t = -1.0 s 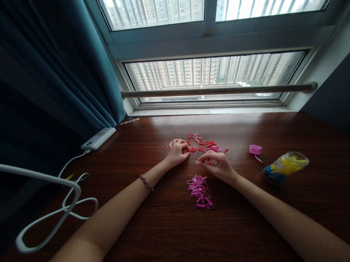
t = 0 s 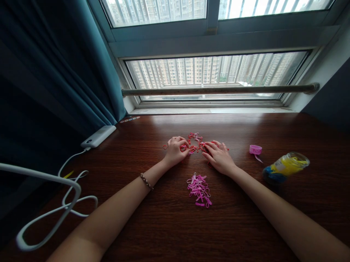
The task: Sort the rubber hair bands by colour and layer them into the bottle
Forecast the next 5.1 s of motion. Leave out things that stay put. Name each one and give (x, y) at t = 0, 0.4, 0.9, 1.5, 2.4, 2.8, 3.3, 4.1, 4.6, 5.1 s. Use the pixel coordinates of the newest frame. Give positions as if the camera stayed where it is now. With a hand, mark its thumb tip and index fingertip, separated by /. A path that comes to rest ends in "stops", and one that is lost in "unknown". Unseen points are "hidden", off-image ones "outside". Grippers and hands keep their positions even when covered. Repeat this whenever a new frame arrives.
pink hair band: hidden (190, 149) (196, 152) (198, 151) hidden hidden hidden hidden hidden hidden
light pink hair band: hidden hidden hidden hidden hidden hidden hidden (210, 147) (209, 147) (190, 173)
left hand: (191, 149)/(189, 148) (191, 151)/(189, 152) (196, 153)/(197, 154) (197, 153)/(198, 157) (185, 145)/(185, 147) (194, 152)/(193, 156) (188, 150)/(186, 150) (187, 147)/(186, 146) (185, 146)/(186, 144) (184, 145)/(187, 145)
right hand: (204, 154)/(203, 145) (211, 147)/(206, 142) (218, 143)/(219, 142) (221, 141)/(221, 141) (208, 152)/(205, 152) (210, 152)/(206, 152) (213, 153)/(209, 148) (214, 148)/(210, 147) (214, 147)/(210, 146) (197, 172)/(191, 173)

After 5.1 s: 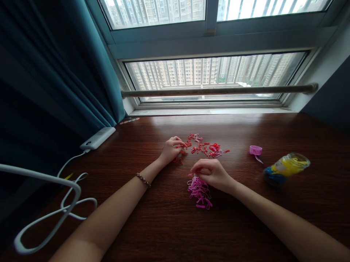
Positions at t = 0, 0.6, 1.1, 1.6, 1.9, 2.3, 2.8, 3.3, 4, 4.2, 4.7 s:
light pink hair band: (190, 175) (190, 183) (190, 183) (190, 183) (190, 183) (190, 183) hidden hidden hidden hidden hidden
light pink hair band: (185, 146) (184, 142) (205, 172) stops
left hand: (184, 146)/(187, 147) (184, 144)/(185, 141) (206, 173)/(206, 175) (196, 158)/(200, 153) (193, 151)/(195, 148) (189, 146)/(189, 141) (190, 146)/(188, 144) (191, 148)/(187, 148) (195, 153)/(195, 152) (194, 150)/(193, 150) (195, 155)/(196, 158)
right hand: (197, 174)/(192, 174) (216, 149)/(213, 148) (218, 148)/(215, 146) (219, 146)/(216, 143) (219, 146)/(216, 144) (219, 147)/(215, 144) (209, 151)/(208, 148) (203, 161)/(199, 157) (203, 160)/(194, 152) (204, 157)/(197, 152) (207, 154)/(200, 150)

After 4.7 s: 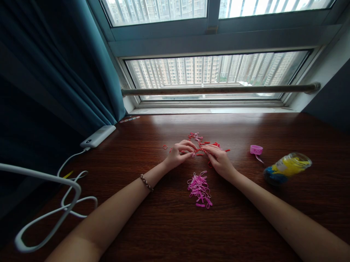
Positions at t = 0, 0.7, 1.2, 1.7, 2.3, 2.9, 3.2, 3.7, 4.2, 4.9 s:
left hand: (195, 153)/(196, 157) (198, 152)/(199, 139) (195, 148)/(197, 140) (191, 149)/(197, 146) (196, 154)/(197, 155) (190, 150)/(189, 147) (192, 152)/(191, 151) (189, 147)/(188, 147) (189, 147)/(189, 149) (199, 156)/(200, 155)
right hand: (207, 153)/(200, 148) (215, 147)/(210, 146) (216, 147)/(211, 146) (222, 145)/(219, 144) (222, 148)/(216, 146) (216, 151)/(209, 148) (217, 147)/(214, 147) (210, 150)/(208, 153) (214, 151)/(210, 149) (218, 149)/(210, 146)

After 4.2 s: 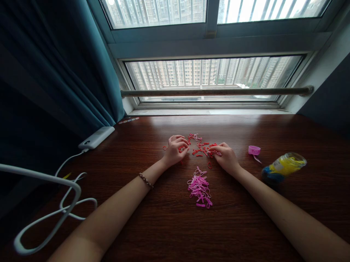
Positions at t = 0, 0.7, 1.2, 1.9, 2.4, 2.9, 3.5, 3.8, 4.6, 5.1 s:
left hand: (189, 148)/(189, 150) (199, 157)/(199, 156) (199, 156)/(199, 156) (200, 163)/(201, 165) (200, 163)/(201, 164) (201, 162)/(202, 162) (204, 167)/(211, 155) (202, 162)/(206, 153) (186, 147)/(184, 139) (200, 155)/(198, 139)
right hand: (214, 152)/(209, 150) (218, 150)/(209, 146) (217, 149)/(210, 147) (215, 151)/(212, 149) (212, 155)/(210, 154) (211, 149)/(211, 145) (210, 150)/(208, 149) (210, 149)/(209, 147) (223, 147)/(220, 142) (218, 148)/(217, 143)

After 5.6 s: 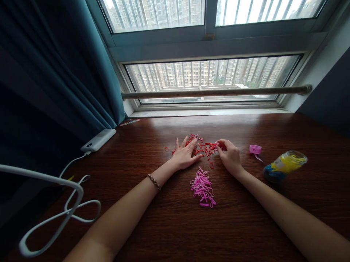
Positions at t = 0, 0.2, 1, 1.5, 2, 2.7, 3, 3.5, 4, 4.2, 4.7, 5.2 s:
pink hair band: (218, 146) (218, 144) (215, 186) stops
light pink hair band: hidden hidden hidden hidden (220, 146) (217, 147) (194, 181) hidden hidden hidden hidden hidden
light pink hair band: hidden hidden hidden hidden hidden (193, 149) (194, 149) (207, 172) hidden hidden hidden hidden
pink hair band: hidden hidden hidden hidden hidden hidden hidden hidden hidden (195, 136) (197, 136) (192, 142)
left hand: (202, 156)/(199, 140) (202, 156)/(199, 140) (200, 155)/(200, 148) (195, 151)/(198, 152) (202, 158)/(206, 150) (195, 150)/(195, 150) (195, 149)/(195, 150) (205, 174)/(205, 176) (192, 146)/(195, 145) (189, 140)/(193, 139) (197, 136)/(199, 134) (192, 143)/(191, 141)
right hand: (218, 146)/(217, 144) (219, 146)/(218, 143) (219, 144)/(216, 144) (218, 149)/(216, 148) (221, 146)/(217, 142) (217, 146)/(216, 146) (199, 177)/(195, 176) (218, 148)/(218, 143) (220, 144)/(219, 143) (211, 150)/(209, 148) (204, 162)/(201, 162) (204, 165)/(197, 159)

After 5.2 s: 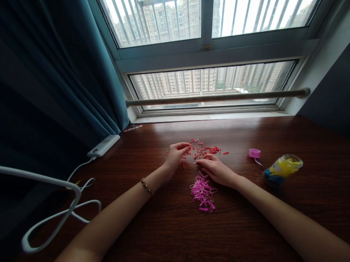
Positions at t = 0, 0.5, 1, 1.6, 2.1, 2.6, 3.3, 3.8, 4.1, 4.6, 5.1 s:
light pink hair band: (196, 162) (194, 162) (200, 169) hidden hidden hidden hidden hidden hidden hidden hidden
pink hair band: (191, 147) (192, 156) (191, 156) (202, 173) hidden hidden hidden hidden hidden hidden hidden
light pink hair band: hidden hidden hidden (200, 142) (198, 142) (194, 142) (195, 149) (200, 154) (210, 181) stops
left hand: (191, 147)/(191, 146) (193, 157)/(193, 155) (192, 156)/(191, 155) (201, 174)/(205, 175) (196, 143)/(200, 142) (195, 143)/(194, 142) (193, 149)/(192, 147) (201, 155)/(200, 154) (210, 181)/(211, 181) (189, 149)/(190, 140) (194, 148)/(195, 143)
right hand: (204, 169)/(196, 164) (203, 168)/(195, 163) (204, 169)/(197, 170) (215, 152)/(210, 151) (203, 147)/(198, 146) (209, 145)/(209, 144) (204, 154)/(203, 155) (212, 142)/(210, 145) (216, 143)/(216, 145) (214, 147)/(213, 146) (215, 142)/(214, 142)

